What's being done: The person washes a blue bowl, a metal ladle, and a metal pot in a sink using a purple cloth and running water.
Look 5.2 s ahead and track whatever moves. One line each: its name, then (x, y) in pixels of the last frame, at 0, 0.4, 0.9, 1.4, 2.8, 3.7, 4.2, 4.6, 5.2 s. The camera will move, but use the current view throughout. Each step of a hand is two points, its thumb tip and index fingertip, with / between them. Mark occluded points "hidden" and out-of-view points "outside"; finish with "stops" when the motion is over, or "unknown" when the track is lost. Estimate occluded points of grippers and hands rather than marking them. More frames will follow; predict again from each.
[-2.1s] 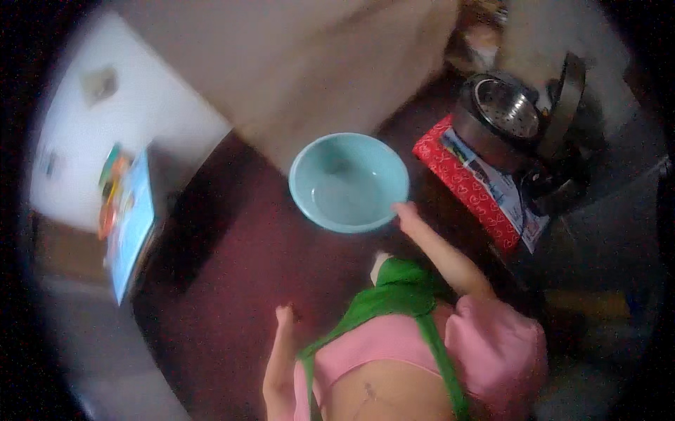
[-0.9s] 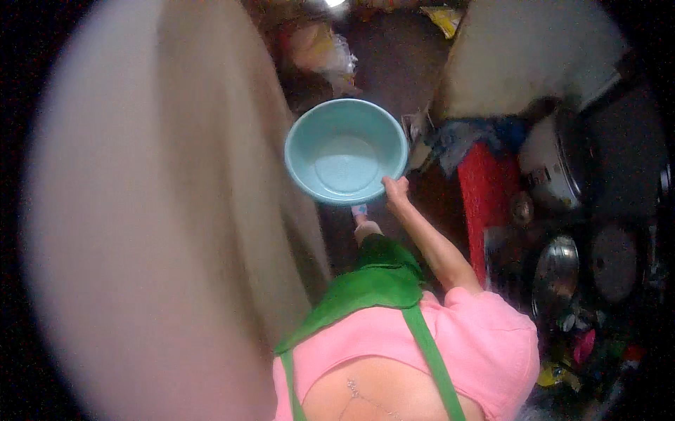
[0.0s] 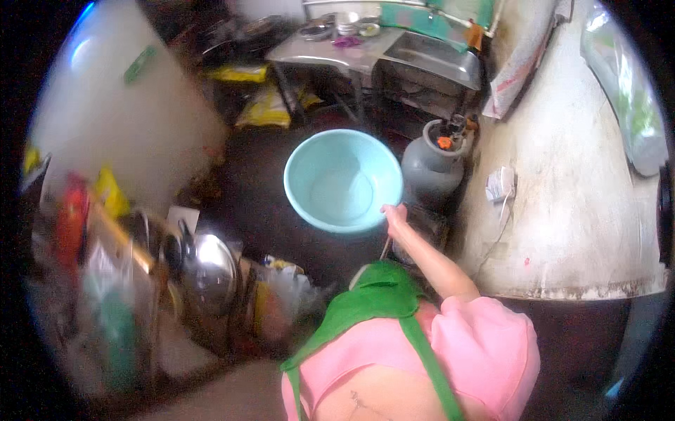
light blue plastic basin: (344, 181) (332, 73) (341, 15) outside outside outside outside outside outside
left hand: (309, 333)/(307, 335) (285, 150)/(286, 156) (322, 21)/(322, 31) outside/(349, 2) outside outside outside outside outside
right hand: (382, 209)/(386, 207) (358, 91)/(360, 91) (361, 24)/(362, 23) (400, 3)/(397, 7) (435, 32)/(434, 31) (424, 34)/(425, 33) (428, 34)/(428, 34) (427, 37)/(427, 37) (431, 8)/(432, 9)

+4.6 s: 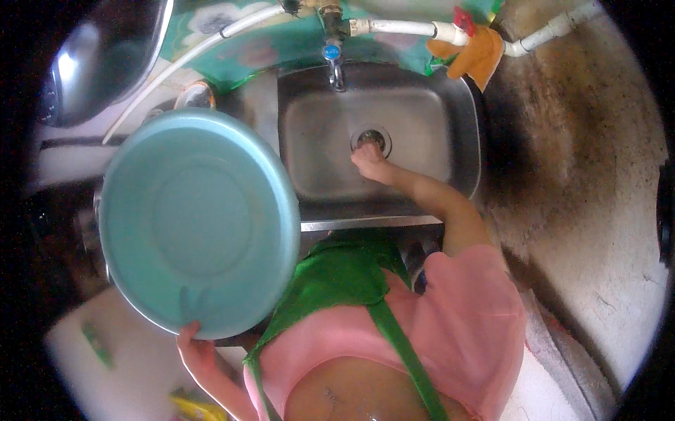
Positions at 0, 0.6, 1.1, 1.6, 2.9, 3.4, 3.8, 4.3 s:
light blue plastic basin: (199, 224) (223, 220) (301, 210) (279, 203) (394, 181) (378, 169) (392, 179) (401, 205)
purple cloth: (211, 231) (211, 231) (211, 231) (205, 250) (420, 59) (393, 84) (393, 94) (403, 103)
left hand: (193, 324)/(186, 306) (201, 300)/(204, 280) (291, 269)/(289, 249) (263, 264)/(263, 253) (334, 167)/(335, 170) (323, 177)/(325, 168) (336, 220)/(339, 203) (352, 237)/(370, 216)
right hand: (364, 164)/(363, 160) (354, 128)/(359, 125) (251, 218)/(238, 209) (185, 271)/(174, 268) (392, 94)/(399, 92) (352, 124)/(367, 99) (392, 116)/(403, 102) (400, 132)/(416, 120)

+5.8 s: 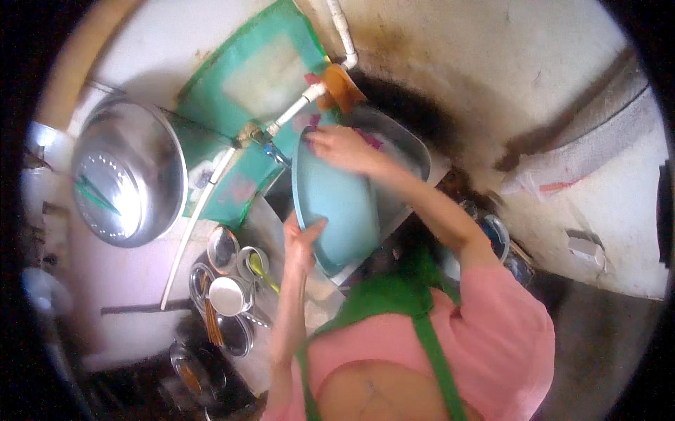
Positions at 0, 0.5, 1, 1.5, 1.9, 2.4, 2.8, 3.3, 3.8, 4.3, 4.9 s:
light blue plastic basin: (335, 202) (347, 212) (354, 216) (357, 208) (358, 215) (356, 219) (340, 230) (336, 221) (328, 236) (334, 229) (339, 222)
purple cloth: (348, 137) (353, 147) (339, 144) (343, 136) (341, 155) (351, 169) (333, 179) (322, 204) (338, 170) (328, 199) (350, 227)
left hand: (325, 227)/(321, 209) (334, 240)/(330, 223) (349, 262)/(346, 248) (344, 234)/(338, 216) (347, 241)/(341, 223) (348, 251)/(341, 234) (322, 233)/(313, 213) (331, 255)/(327, 245) (313, 236)/(307, 215) (311, 238)/(308, 226) (322, 254)/(317, 238)
right hand: (316, 156)/(311, 147) (324, 165)/(321, 158) (321, 140)/(315, 133) (323, 132)/(327, 130) (336, 173)/(331, 156) (329, 189)/(320, 165) (306, 199)/(291, 184) (312, 217)/(302, 206) (295, 191)/(286, 183) (312, 214)/(302, 199) (308, 234)/(303, 223)

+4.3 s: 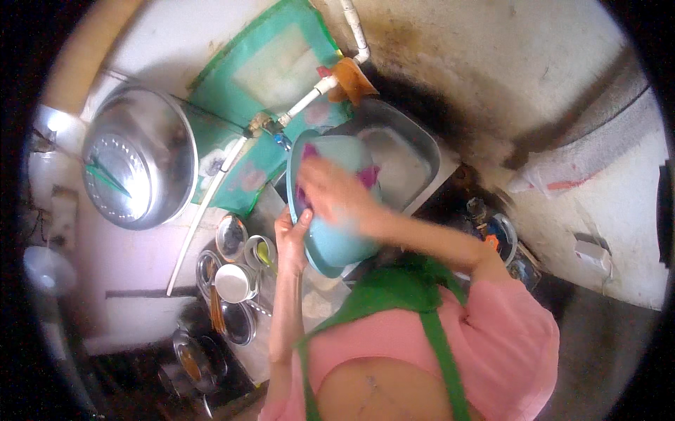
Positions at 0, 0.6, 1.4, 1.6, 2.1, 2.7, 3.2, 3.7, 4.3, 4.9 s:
light blue plastic basin: (334, 205) (339, 200) (339, 212) (333, 212) (329, 206) (326, 207) (329, 204) (334, 202) (330, 194) (271, 267)
purple cloth: (329, 177) (349, 203) (330, 144) (348, 135) (329, 147) (331, 208) (333, 209) (362, 157) (335, 187) (342, 233)
left hand: (311, 213)/(309, 203) (322, 230)/(318, 214) (339, 262)/(334, 247) (319, 234)/(312, 217) (313, 226)/(309, 214) (312, 242)/(309, 234) (315, 249)/(310, 239) (317, 233)/(313, 220) (300, 230)/(299, 223) (245, 310)/(245, 302)
right hand: (313, 190)/(304, 176) (308, 209)/(303, 197) (306, 138)/(304, 137) (302, 153)/(298, 151) (307, 175)/(301, 162) (301, 224)/(289, 210) (296, 224)/(284, 208) (306, 159)/(301, 150) (303, 218)/(293, 198) (315, 223)/(308, 226)

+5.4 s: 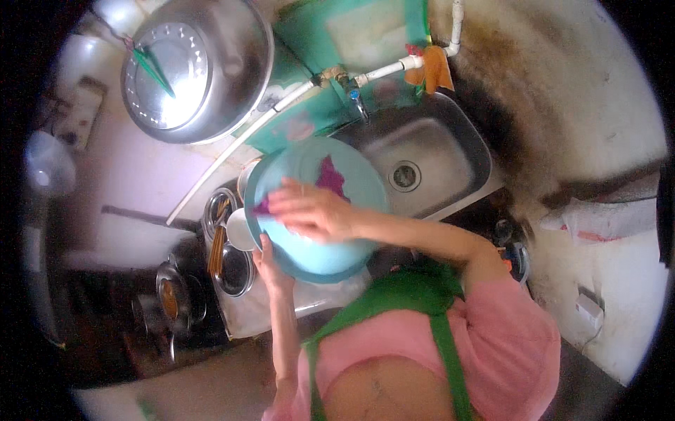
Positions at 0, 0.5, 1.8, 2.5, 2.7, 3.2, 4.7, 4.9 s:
light blue plastic basin: (315, 210) (325, 184) (343, 169) (329, 171) (329, 164) (330, 167) (333, 164) (333, 161)
purple cloth: (322, 186) (326, 138) (394, 150) (304, 146) (323, 162) (339, 154) (362, 152) (327, 120)
left hand: (261, 236)/(264, 227) (274, 201)/(277, 201) (298, 184)/(301, 184) (276, 178)/(284, 181) (277, 173)/(287, 177) (280, 176)/(287, 180) (281, 165)/(288, 172) (283, 163)/(290, 170)
right hand: (296, 222)/(284, 216) (315, 128)/(308, 132) (390, 156)/(393, 143) (301, 153)/(293, 150) (320, 168)/(313, 161) (347, 169)/(340, 159) (367, 169)/(359, 155) (341, 137)/(332, 122)

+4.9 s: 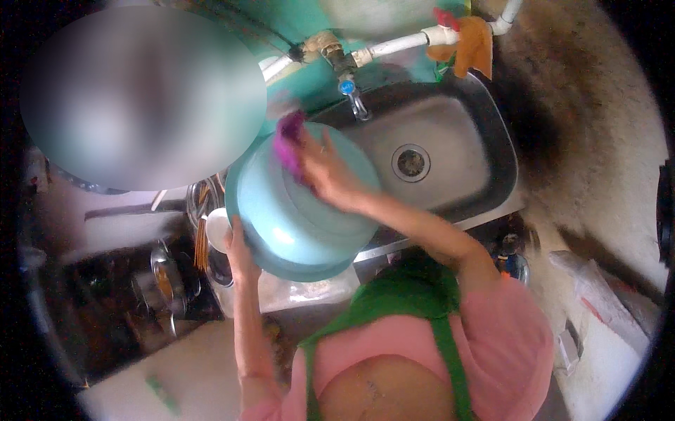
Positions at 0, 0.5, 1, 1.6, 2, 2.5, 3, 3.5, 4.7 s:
light blue plastic basin: (303, 201) (287, 206) (273, 246) (252, 366) (242, 373) (306, 363) (337, 379) (323, 363) (253, 318)
purple cloth: (291, 145) (315, 212) (221, 220) (197, 334) (262, 291) (396, 288) (354, 341) (284, 341) hidden
left hand: (233, 217)/(247, 214) (220, 218)/(236, 216) (211, 239)/(227, 242) (205, 354)/(208, 339) (182, 384)/(194, 376) (206, 363)/(210, 341) (231, 360)/(237, 339) (235, 353)/(238, 340) (183, 362)/(192, 339)
right hand: (313, 171)/(298, 149) (329, 243)/(316, 222) (206, 184)/(207, 186) (205, 333)/(190, 325) (242, 292)/(226, 269) (358, 294)/(346, 266) (371, 338)/(340, 337) (295, 341)/(281, 335) (316, 265)/(310, 253)

